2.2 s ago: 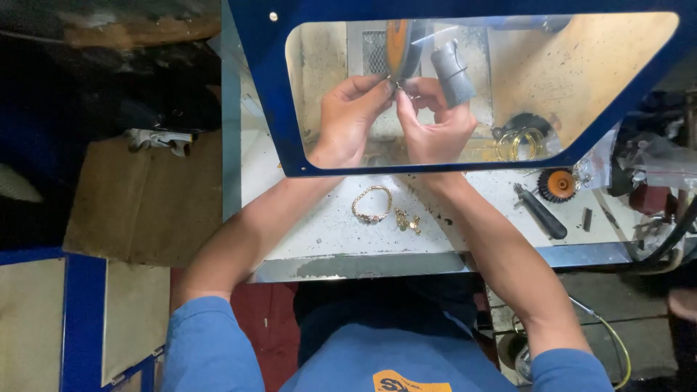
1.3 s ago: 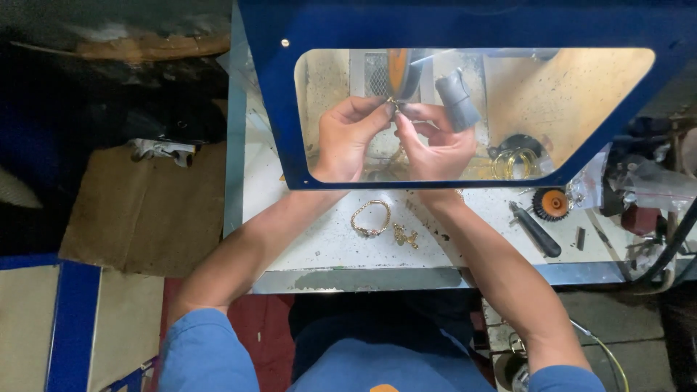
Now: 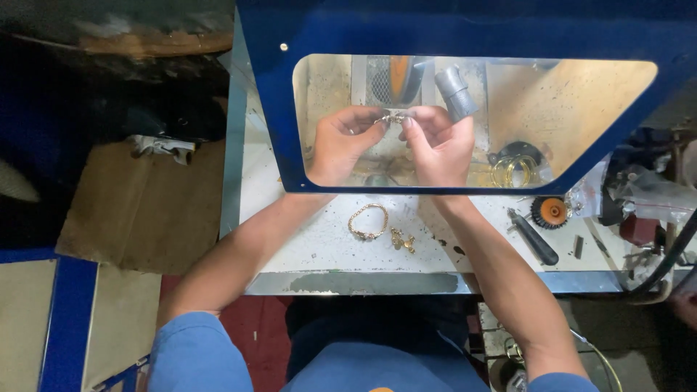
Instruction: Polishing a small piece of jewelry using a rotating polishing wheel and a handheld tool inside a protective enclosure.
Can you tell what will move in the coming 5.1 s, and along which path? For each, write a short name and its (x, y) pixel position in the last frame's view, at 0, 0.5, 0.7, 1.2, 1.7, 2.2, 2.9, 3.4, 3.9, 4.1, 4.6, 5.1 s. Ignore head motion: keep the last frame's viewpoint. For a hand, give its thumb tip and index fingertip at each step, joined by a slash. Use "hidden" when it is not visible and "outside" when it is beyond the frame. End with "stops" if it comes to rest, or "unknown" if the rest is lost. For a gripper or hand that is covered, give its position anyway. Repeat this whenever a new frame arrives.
left hand: (390, 125)/(382, 108) (394, 118)/(390, 113) (395, 111)/(391, 106) (400, 112)/(394, 103) (392, 118)/(388, 105) (390, 127)/(389, 112) (392, 112)/(387, 110) (388, 110)/(384, 107) stops
right hand: (404, 117)/(431, 101) (398, 119)/(413, 110) (392, 116)/(403, 116) (400, 113)/(408, 116) (398, 124)/(410, 116) (404, 129)/(406, 122) (402, 121)/(411, 115) (399, 119)/(413, 112) (400, 117)/(418, 106) (398, 118)/(414, 110) (399, 120)/(413, 111) (397, 122)/(407, 114)

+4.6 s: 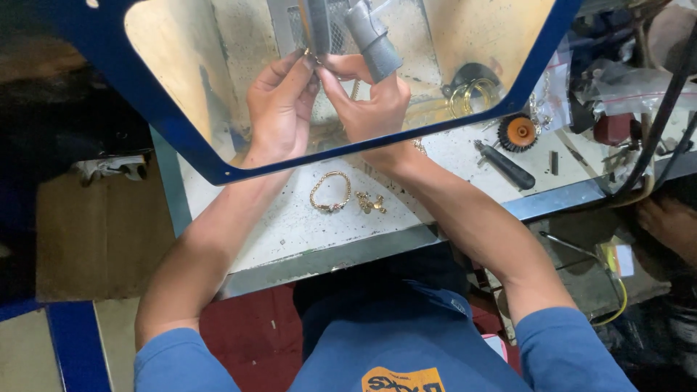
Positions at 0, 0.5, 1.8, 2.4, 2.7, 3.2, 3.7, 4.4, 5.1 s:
left hand: (309, 63)/(304, 60) (307, 64)/(300, 61) (313, 67)/(295, 55) (312, 54)/(294, 44) (312, 54)/(293, 45) (313, 72)/(295, 58) (318, 76)/(303, 56) (319, 80)/(310, 62) (316, 55)/(306, 49)
right hand: (321, 70)/(333, 54) (319, 72)/(326, 59) (321, 69)/(332, 58) (323, 66)/(336, 58) (315, 65)/(332, 56) (306, 81)/(322, 76) (315, 80)/(326, 69) (326, 74)/(332, 60) (318, 62)/(336, 60)

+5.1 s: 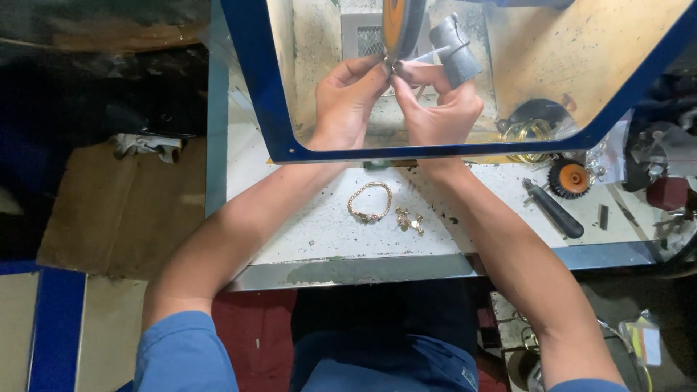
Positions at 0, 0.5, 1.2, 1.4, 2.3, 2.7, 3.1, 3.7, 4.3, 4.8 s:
gold link bracelet with clasp: (391, 66) (390, 64) (393, 78) (396, 79) (392, 67) (391, 66) (385, 89) (379, 89) (381, 93) (385, 90)
gold chain bracelet with colored stones: (369, 203) (369, 203) (369, 203) (369, 203) (369, 203) (369, 203) (369, 203) (358, 204) (403, 234) (420, 231)
left hand: (390, 67)/(380, 61) (388, 67)/(380, 59) (390, 86)/(385, 57) (392, 90)/(389, 65) (388, 70)/(384, 62) (387, 71)/(382, 63) (367, 78)/(368, 65) (355, 77)/(354, 59) (358, 80)/(357, 58) (360, 78)/(363, 70)
right hand: (393, 72)/(411, 73) (393, 71)/(413, 73) (396, 87)/(417, 68) (402, 86)/(427, 68) (394, 67)/(426, 67) (395, 68)/(429, 64) (406, 117)/(430, 78) (369, 217)/(376, 209) (429, 232)/(419, 224) (432, 227)/(432, 213)

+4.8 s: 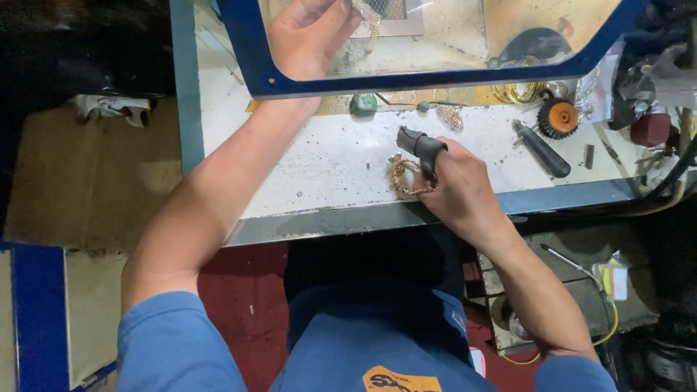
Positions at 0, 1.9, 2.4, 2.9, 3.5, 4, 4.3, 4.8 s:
thin gold charm bracelet: (396, 162) (396, 162) (396, 162) (396, 162) (405, 168) (507, 162) (502, 165) (449, 174)

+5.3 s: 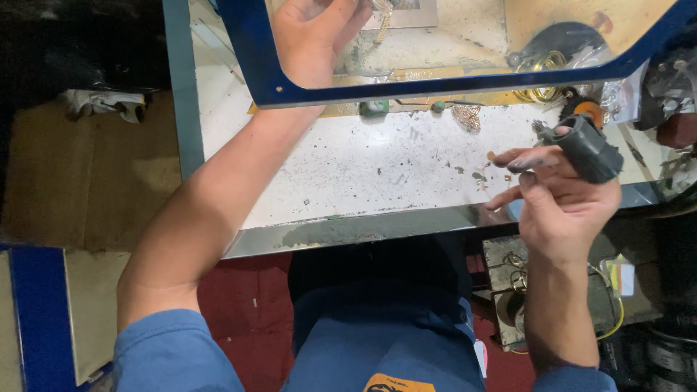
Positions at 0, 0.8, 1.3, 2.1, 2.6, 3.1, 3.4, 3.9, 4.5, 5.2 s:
gold link bracelet with clasp: (384, 13) (385, 11) (385, 11) (385, 9) (388, 10) outside outside outside outside outside
thin gold charm bracelet: (488, 170) (486, 170) (466, 169) stops
right hand: (526, 174)/(557, 132) (493, 166)/(506, 132) (505, 139)/(515, 113) (520, 150)/(527, 147) (535, 149)/(540, 146) (501, 150)/(522, 113) (423, 82)/outside outside outside outside

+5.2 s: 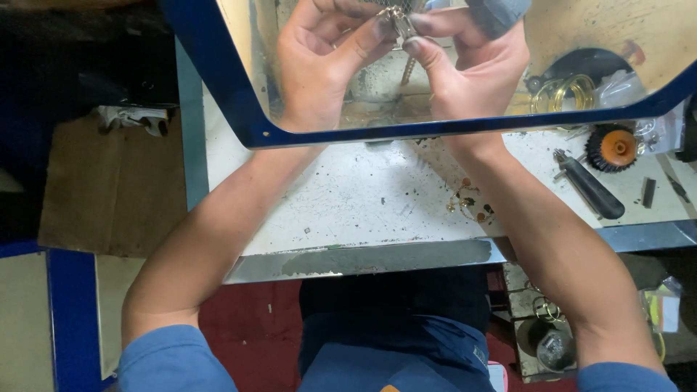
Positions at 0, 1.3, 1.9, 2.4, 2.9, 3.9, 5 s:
gold link bracelet with clasp: (401, 26) (398, 22) (403, 37) (395, 13) (404, 15) (393, 38) (389, 18)
left hand: (388, 29)/(365, 14) (386, 33)/(367, 3) (382, 42)/(385, 26) (380, 18)/(376, 8) (388, 27)/(381, 9) (380, 41)/(365, 34) (393, 17)/(389, 4)
right hand: (403, 34)/outside (411, 22)/(436, 12) (422, 31)/(430, 10) (406, 22)/outside (419, 18)/outside (399, 33)/(439, 5) (406, 13)/outside

